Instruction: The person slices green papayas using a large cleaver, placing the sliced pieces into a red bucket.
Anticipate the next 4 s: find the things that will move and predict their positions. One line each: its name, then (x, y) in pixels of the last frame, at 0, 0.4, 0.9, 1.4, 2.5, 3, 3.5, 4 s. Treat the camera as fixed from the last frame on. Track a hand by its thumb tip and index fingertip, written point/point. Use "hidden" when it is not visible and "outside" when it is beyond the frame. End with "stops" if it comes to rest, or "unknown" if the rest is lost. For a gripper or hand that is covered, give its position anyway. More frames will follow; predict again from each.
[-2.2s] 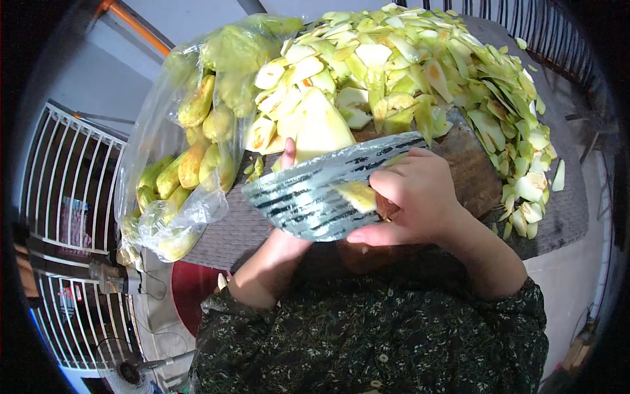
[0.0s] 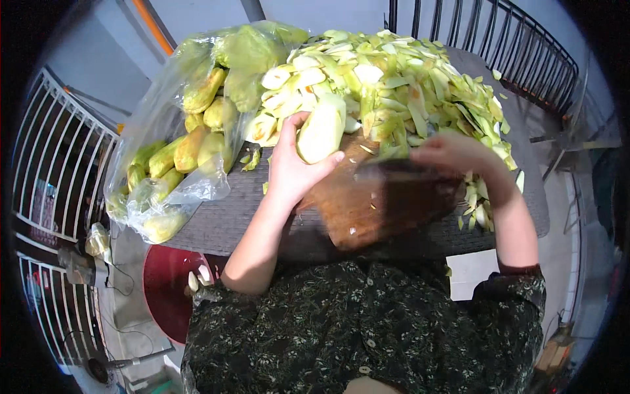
large cleaver with wooden handle: (394, 169) (432, 92) (391, 140) (369, 145) (348, 138) (345, 144) (352, 151) (352, 173)
peeled green papaya: (321, 130) (350, 186) (341, 181) stops
left hand: (338, 157)/(305, 117) (338, 205)/(340, 166) (336, 191)/(314, 159) (349, 178)/(323, 147) (349, 181)/(319, 153) (318, 149)/(298, 141) (372, 74)/(374, 87) (409, 107)/(399, 89)
right hand: (417, 151)/(434, 163) (448, 109)/(457, 121) (409, 146)/(424, 151) (394, 151)/(412, 150) (368, 139)/(389, 143) (367, 148)/(382, 152) (369, 154)/(384, 157) (367, 182)/(379, 181)

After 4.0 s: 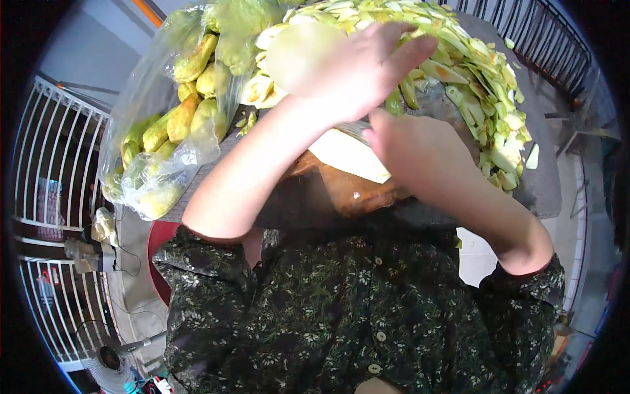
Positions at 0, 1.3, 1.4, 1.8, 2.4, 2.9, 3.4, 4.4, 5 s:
large cleaver with wooden handle: (356, 131) (379, 90) (384, 73) (456, 52) (414, 16) (331, 88) (312, 143) (390, 55) (325, 139)
peeled green papaya: (349, 156) (349, 156) (349, 156) (321, 209) (300, 153) (311, 113) (321, 78) (332, 99) (317, 81)
left hand: (419, 58)/(408, 42) (365, 185)/(358, 148) (360, 167)/(353, 131) (332, 235)/(321, 181) (304, 186)/(289, 128) (347, 123)/(331, 81) (326, 86)/(311, 68) (346, 117)/(308, 62) (294, 91)/(331, 87)
right hand: (374, 141)/(387, 140) (411, 113)/(430, 109) (416, 93)/(435, 91) (454, 85)/(464, 81) (402, 48)/(409, 61) (365, 148)/(382, 99) (329, 193)/(359, 156) (400, 78)/(433, 88) (364, 189)/(397, 146)

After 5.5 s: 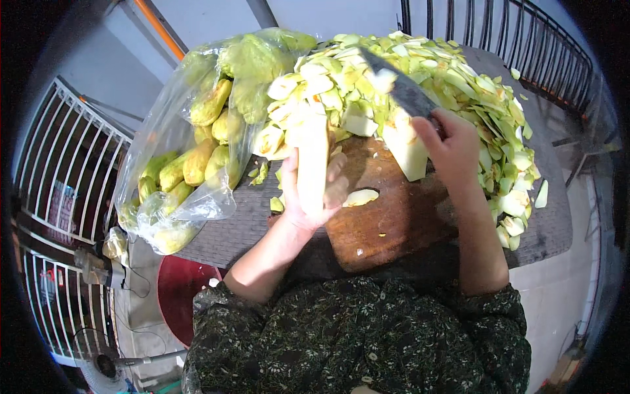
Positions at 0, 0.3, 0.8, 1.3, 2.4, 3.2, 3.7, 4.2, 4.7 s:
large cleaver with wooden handle: (402, 91) (373, 123) (329, 184) (339, 173) (413, 101) (379, 152) (369, 154) (373, 161) (368, 144)
peeled green papaya: (313, 158) (308, 153) (320, 135) (312, 133) (334, 160) (327, 184) (330, 186) (330, 192) (344, 175)
left hand: (286, 147)/(333, 138) (297, 141)/(330, 141) (293, 150)/(340, 142) (281, 142)/(328, 128) (323, 138)/(340, 137) (339, 178)/(340, 160) (347, 175)/(345, 163) (351, 180)/(352, 174) (352, 154)/(353, 156)
right hand: (406, 124)/(435, 137) (383, 169)/(420, 161) (339, 235)/(372, 197) (341, 222)/(382, 194) (452, 103)/(437, 112) (400, 145)/(393, 151) (388, 147)/(391, 160) (389, 154)/(389, 165) (381, 151)/(377, 158)

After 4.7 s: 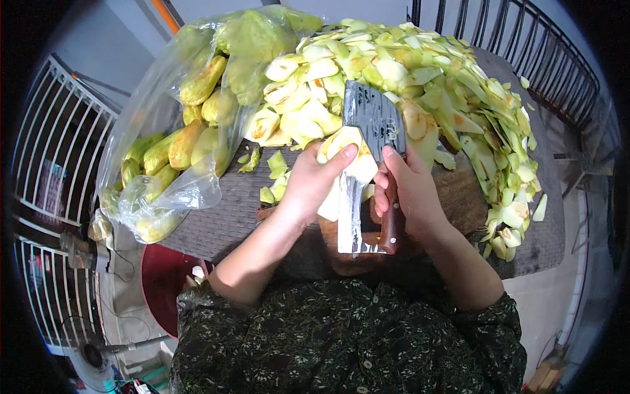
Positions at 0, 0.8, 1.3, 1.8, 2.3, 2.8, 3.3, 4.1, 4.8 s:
large cleaver with wooden handle: (372, 138) (369, 129) (412, 107) (438, 90) (399, 71) (360, 94) (307, 110) (330, 132) (329, 140)
peeled green papaya: (343, 169) (347, 166) (386, 170) (374, 171) (410, 142) (387, 173) (389, 153) (389, 160) (385, 163)
left hand: (354, 148)/(354, 150) (354, 146)/(352, 138) (368, 180)/(354, 127) (376, 185)/(358, 157) (393, 153)/(375, 126) (339, 142)/(334, 116) (284, 128)/(282, 119) (299, 151)/(276, 143) (299, 156)/(271, 151)
right hand: (386, 148)/(380, 154) (387, 145)/(378, 137) (441, 121)/(443, 113) (470, 93)/(463, 67) (383, 170)/(383, 128) (373, 207)/(363, 156) (378, 179)/(379, 130) (381, 192)/(375, 144) (379, 195)/(370, 147)

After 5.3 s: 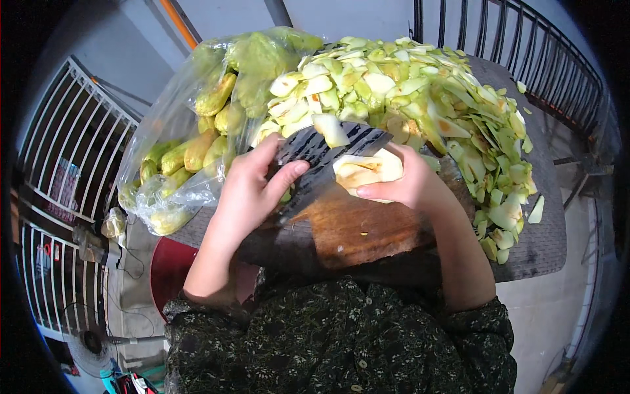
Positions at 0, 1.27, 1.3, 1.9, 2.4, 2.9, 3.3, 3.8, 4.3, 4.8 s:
large cleaver with wooden handle: (317, 158) (314, 188) (314, 188) (318, 190) (346, 174) (330, 79) (420, 106) (397, 113) (371, 115) (381, 125)
peeled green papaya: (367, 172) (374, 182) (375, 180) (375, 163) (400, 133) (398, 125) (385, 139) (341, 133) (328, 140) (330, 143)
left hand: (304, 167)/(284, 156) (329, 167)/(312, 164) (329, 167)/(311, 165) (324, 170)/(316, 167) (336, 150)/(337, 152) (321, 67)/(311, 66) (397, 140)/(381, 118) (318, 120)/(333, 116) (319, 114)/(329, 109) (332, 120)/(335, 115)
right hand: (360, 193)/(354, 155) (367, 180)/(357, 169) (369, 178)/(359, 167) (371, 150)/(358, 145) (438, 111)/(392, 100) (415, 113)/(389, 103) (409, 122)/(393, 109) (412, 130)/(413, 109) (394, 138)/(390, 121) (399, 130)/(395, 131)

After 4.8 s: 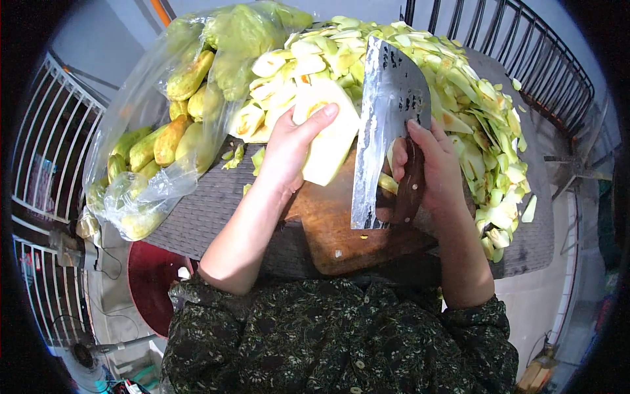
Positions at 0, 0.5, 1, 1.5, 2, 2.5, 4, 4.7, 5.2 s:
large cleaver with wooden handle: (389, 116) (388, 120) (386, 136) (376, 137) (377, 160) (369, 149) (358, 136) (397, 138) (424, 122)
peeled green papaya: (328, 133) (326, 132) (330, 147) (341, 147) (337, 172) (347, 167) (339, 201) (319, 144) (298, 126)
left hand: (333, 107)/(333, 100) (333, 108)/(330, 100) (349, 131)/(341, 118) (355, 130)/(352, 126) (366, 160)/(362, 152) (369, 146)/(364, 150) (328, 116)/(347, 131) (291, 95)/(315, 99) (262, 105)/(282, 96)
right hand: (410, 123)/(403, 124) (412, 122)/(407, 125) (405, 131)/(400, 134) (396, 137)/(391, 147) (389, 143)/(390, 154) (384, 144)/(379, 155) (377, 148)/(366, 135) (437, 113)/(426, 110) (449, 121)/(465, 87)

